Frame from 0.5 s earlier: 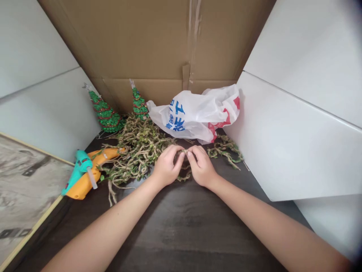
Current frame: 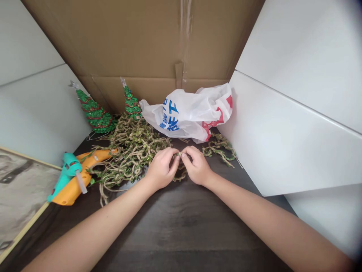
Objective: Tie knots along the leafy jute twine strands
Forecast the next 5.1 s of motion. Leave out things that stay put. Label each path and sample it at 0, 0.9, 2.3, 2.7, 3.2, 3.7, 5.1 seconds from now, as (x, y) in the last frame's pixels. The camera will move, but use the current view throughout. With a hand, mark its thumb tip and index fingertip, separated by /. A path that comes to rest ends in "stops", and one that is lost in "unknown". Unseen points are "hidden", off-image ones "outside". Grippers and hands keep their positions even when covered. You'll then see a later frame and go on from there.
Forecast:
left hand: (179, 157)/(180, 155) (176, 159)/(175, 158) (181, 163)/(180, 163) (180, 161)/(182, 160) (181, 161)/(183, 158) (177, 156)/(179, 151) (179, 157)/(178, 159)
right hand: (183, 154)/(183, 160) (181, 157)/(182, 160) (182, 153)/(178, 152) (182, 154)/(174, 151) (181, 155)/(174, 147) (181, 157)/(178, 154) (181, 155)/(176, 154)

